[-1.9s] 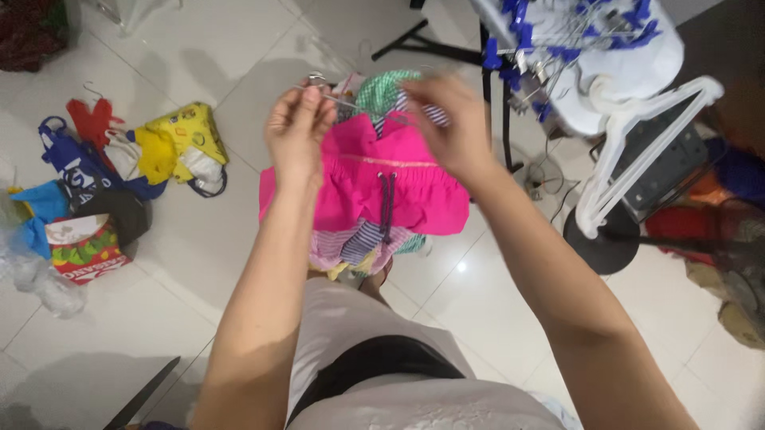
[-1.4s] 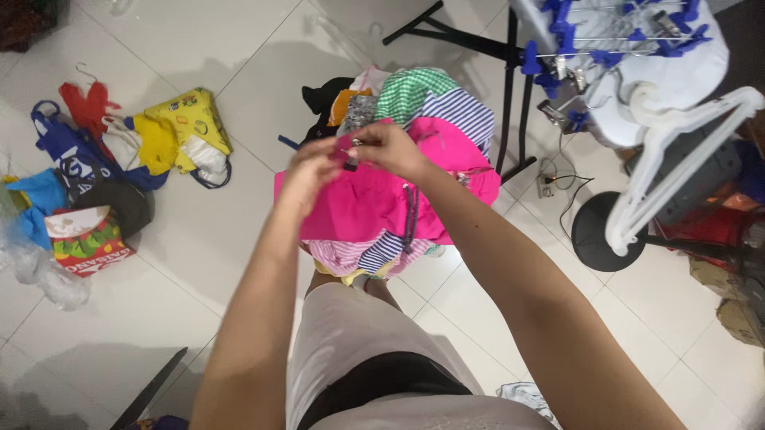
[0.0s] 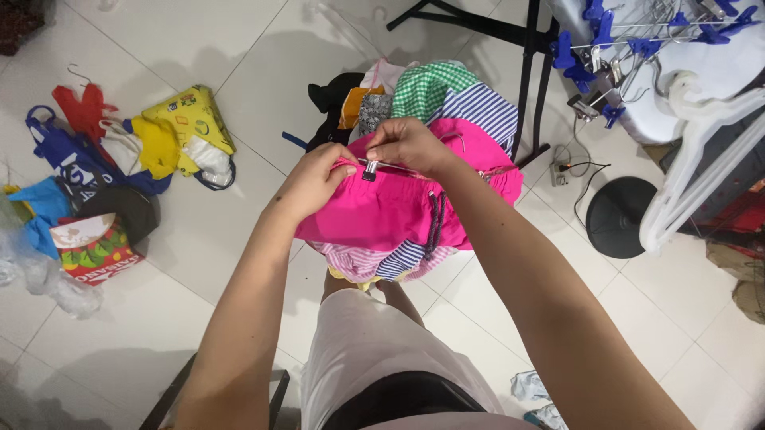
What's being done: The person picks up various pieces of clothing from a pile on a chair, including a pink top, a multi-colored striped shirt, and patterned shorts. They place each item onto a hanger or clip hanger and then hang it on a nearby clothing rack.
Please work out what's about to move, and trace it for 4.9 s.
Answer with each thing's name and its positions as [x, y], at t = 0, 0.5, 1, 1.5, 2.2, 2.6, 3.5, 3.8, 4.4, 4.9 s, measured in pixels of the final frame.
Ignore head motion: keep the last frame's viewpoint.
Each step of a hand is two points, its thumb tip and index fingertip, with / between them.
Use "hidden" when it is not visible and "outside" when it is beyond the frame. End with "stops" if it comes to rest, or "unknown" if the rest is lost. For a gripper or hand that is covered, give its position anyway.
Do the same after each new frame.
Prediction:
bright pink drawstring shorts: [400, 193] [411, 190] [394, 186] [390, 186] [418, 203] [420, 203] [353, 215] outside outside outside
metal clip hanger: [424, 174] [436, 167] [416, 166] [404, 166] [420, 162] [411, 162] [320, 174] outside outside outside
left hand: [355, 170]/[351, 162] [357, 157]/[351, 115] [488, 174]/[478, 164] [477, 184]/[469, 172] [497, 175]/[489, 164] [493, 176]/[488, 161] [18, 398]/outside outside outside outside
right hand: [372, 154]/[372, 150] [384, 155]/[382, 127] [498, 180]/[495, 159] [486, 186]/[490, 172] [499, 193]/[503, 174] [499, 192]/[514, 177] [308, 183]/[310, 169] outside outside outside

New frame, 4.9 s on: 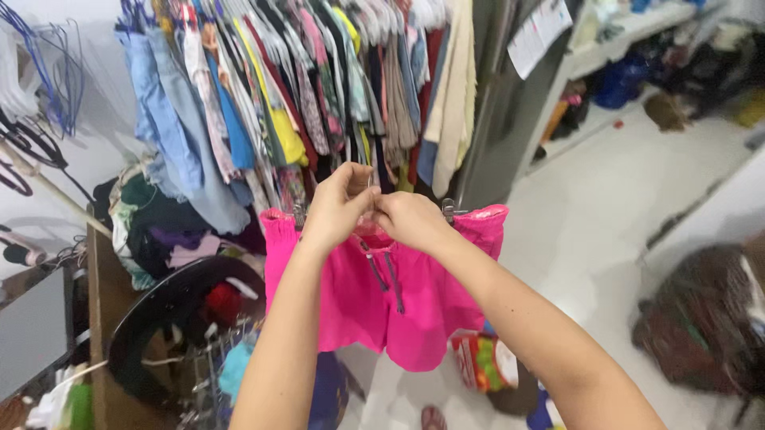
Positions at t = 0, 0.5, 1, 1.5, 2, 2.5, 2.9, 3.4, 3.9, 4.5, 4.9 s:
bright pink drawstring shorts: [385, 289] [379, 197] [307, 172] [265, 156] [262, 147] [248, 140] [246, 155] [243, 161] [214, 167] [195, 205] [184, 199]
metal clip hanger: [373, 210] [361, 154] [270, 116] [229, 108] [214, 101] [191, 86] [184, 102] [175, 103] [160, 108] [139, 125] [84, 108]
left hand: [375, 186]/[370, 171] [367, 142]/[356, 122] [279, 80]/[247, 87] [224, 58]/[184, 57] [209, 64]/[184, 52] [192, 65]/[179, 42] [156, 48]/[130, 38] [153, 51]/[125, 33] [141, 70]/[124, 72] [143, 141]/[158, 155] [82, 111]/[102, 109]
right hand: [375, 213]/[377, 208] [362, 164]/[368, 160] [269, 125]/[269, 124] [227, 113]/[236, 117] [212, 108]/[224, 111] [195, 95]/[191, 98] [182, 102]/[190, 107] [175, 102]/[184, 105] [164, 102]/[163, 113] [102, 104]/[112, 112] [84, 82]/[68, 81]

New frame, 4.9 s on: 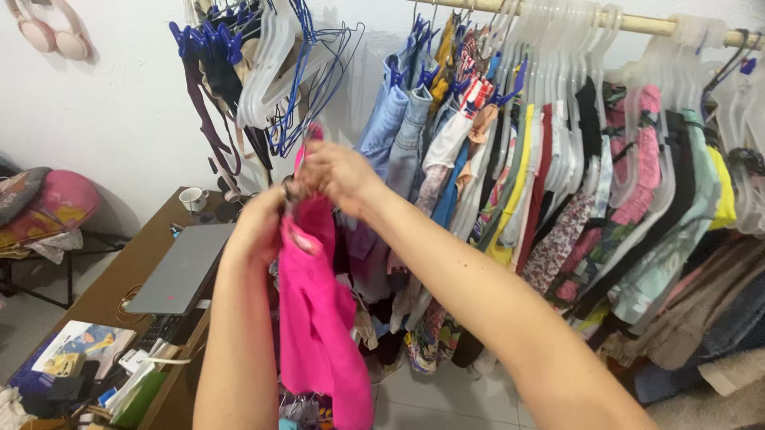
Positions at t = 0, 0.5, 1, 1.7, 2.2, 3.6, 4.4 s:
bright pink drawstring shorts: [318, 293] [339, 166] [388, 179] [377, 153] [377, 153] hidden hidden
metal clip hanger: [301, 179] [352, 50] [395, 69] hidden hidden hidden hidden
left hand: [292, 187]/[309, 188] [341, 59]/[358, 70] [380, 83]/[382, 89] [390, 249]/[375, 237] [559, 374]/[561, 364] unknown
right hand: [316, 157]/[309, 151] [391, 144]/[393, 142] [413, 159]/[393, 154] [470, 235]/[458, 237] outside unknown

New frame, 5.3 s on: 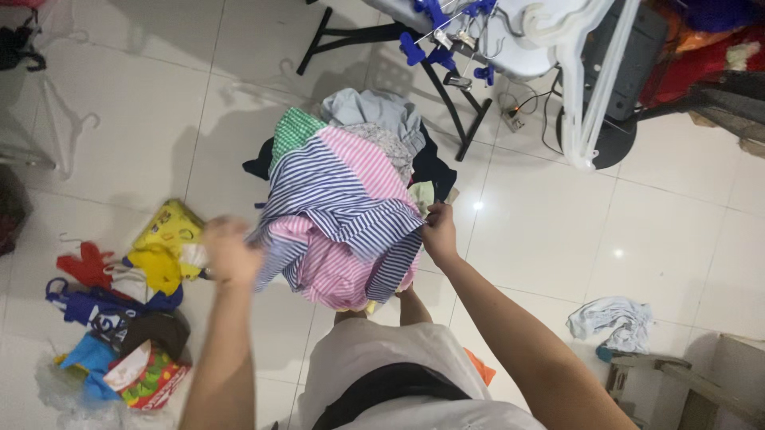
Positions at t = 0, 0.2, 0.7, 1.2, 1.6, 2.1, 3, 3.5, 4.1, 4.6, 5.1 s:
multi-colored striped shirt: [341, 215] [321, 222] [320, 262] [253, 280] [291, 252] [354, 243] [343, 234] [337, 220] [352, 208] [362, 217] [253, 343]
translucent white plastic hanger: hidden hidden hidden hidden hidden hidden hidden [577, 55] [649, 33] [394, 98] [197, 239]
left hand: [256, 248]/[244, 226] [349, 256]/[340, 219] [336, 241]/[324, 223] [128, 207]/[164, 167] [128, 198]/[160, 156] [304, 209]/[290, 204] [420, 221]/[418, 203] [299, 197]/[260, 191] [413, 184]/[412, 170] [325, 134]/[310, 129] [41, 274]/[7, 266]
right hand: [420, 223]/[429, 210] [390, 233]/[389, 217] [249, 105]/[240, 74] [354, 246]/[335, 204] [362, 208]/[333, 213] [457, 146]/[452, 154] [463, 171]/[462, 141] [543, 134]/[569, 108] [615, 120]/[626, 108] [503, 184]/[487, 182] [334, 238]/[330, 243]

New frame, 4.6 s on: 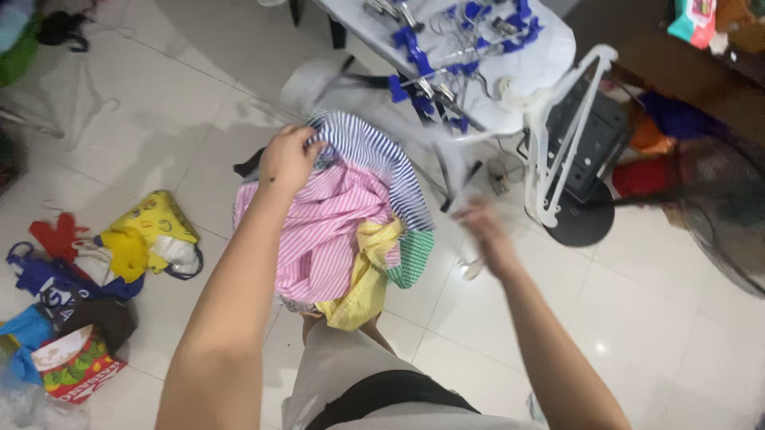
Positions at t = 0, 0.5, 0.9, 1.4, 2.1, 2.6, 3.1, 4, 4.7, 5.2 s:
multi-colored striped shirt: [341, 221] [229, 271] outside outside outside outside outside outside [363, 220] [330, 227]
translucent white plastic hanger: [388, 125] [197, 199] outside outside outside outside outside outside [263, 95] [295, 128]
left hand: [322, 144]/[310, 138] [45, 190]/[19, 176] outside outside unknown
right hand: [474, 216]/[461, 214] [311, 233]/[306, 239] [6, 229]/[31, 227] outside outside outside outside [61, 266]/[72, 230] [605, 180]/[590, 170] [360, 260]/[358, 241]

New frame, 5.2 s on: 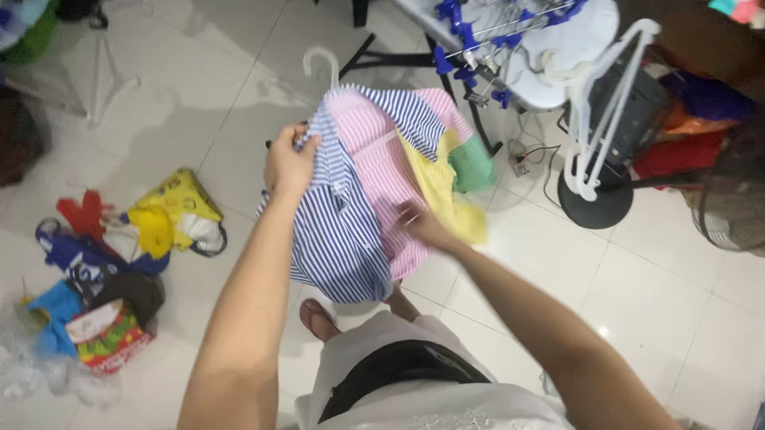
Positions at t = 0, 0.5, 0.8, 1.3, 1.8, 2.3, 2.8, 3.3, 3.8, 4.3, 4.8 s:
multi-colored striped shirt: [377, 191] [368, 196] [372, 192] [385, 192] [380, 195] [367, 197] [359, 193] [368, 190] stops
translucent white plastic hanger: [341, 102] [295, 142] stops
left hand: [317, 139]/[305, 134] [283, 173]/[271, 172] [299, 168]/[283, 150] [411, 126]/[413, 121] [336, 152]/[345, 145] [310, 203]/[317, 185] [316, 178]/[315, 170] [345, 157]/[335, 154] [337, 155]/[324, 146] [341, 158]/[329, 143] [329, 150]/[322, 143]
right hand: [398, 228]/[395, 210] [440, 236]/[434, 236] [434, 168]/[435, 161] [424, 147]/[429, 139] [496, 241]/[491, 224] [377, 182]/[372, 174] [327, 202]/[331, 178] [348, 165]/[349, 159] [350, 164]/[348, 157] [344, 165]/[347, 158] [346, 168]/[353, 161]

